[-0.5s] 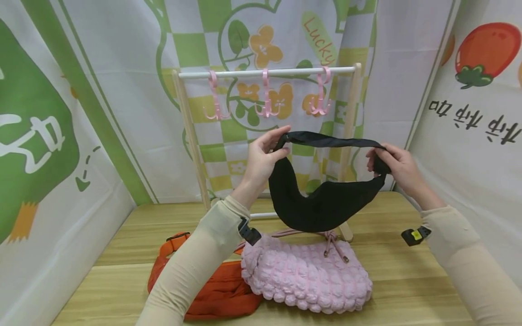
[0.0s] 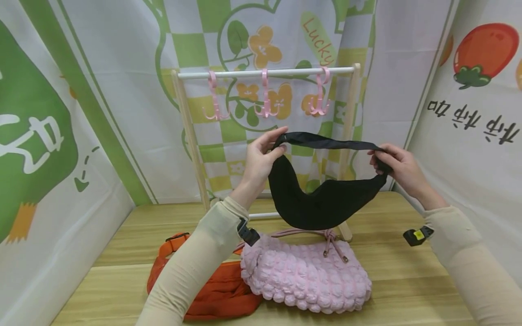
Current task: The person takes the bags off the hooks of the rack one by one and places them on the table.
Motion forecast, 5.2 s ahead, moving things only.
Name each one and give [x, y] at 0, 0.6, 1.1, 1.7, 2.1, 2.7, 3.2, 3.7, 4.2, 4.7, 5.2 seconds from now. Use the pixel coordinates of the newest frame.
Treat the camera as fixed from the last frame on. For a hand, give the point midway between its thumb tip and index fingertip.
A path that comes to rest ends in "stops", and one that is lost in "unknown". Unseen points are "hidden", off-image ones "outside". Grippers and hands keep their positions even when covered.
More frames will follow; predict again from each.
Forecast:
black crescent shoulder bag: [321, 200] [321, 199] [324, 200] [330, 201] [339, 204] [351, 210] [363, 216] [371, 222] [376, 229] [382, 237] [388, 239]
left hand: [279, 137] [273, 138] [271, 141] [276, 144] [283, 148] [294, 156] [306, 160] [314, 168] [317, 178] [320, 186] [323, 188]
right hand: [363, 155] [366, 158] [372, 158] [378, 160] [386, 159] [396, 162] [402, 166] [407, 170] [408, 176] [409, 185] [411, 187]

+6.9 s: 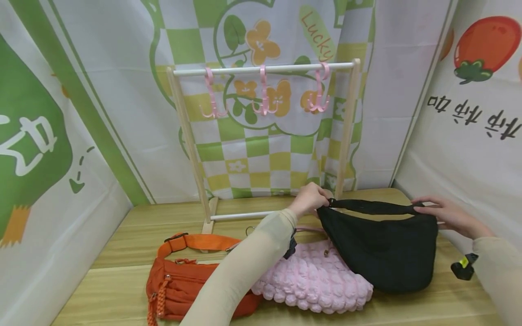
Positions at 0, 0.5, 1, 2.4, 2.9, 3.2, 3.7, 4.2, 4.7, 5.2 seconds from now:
left hand: [321, 202] [319, 206] [318, 208] [316, 215] [316, 217] [316, 217] [313, 218] [314, 221] stops

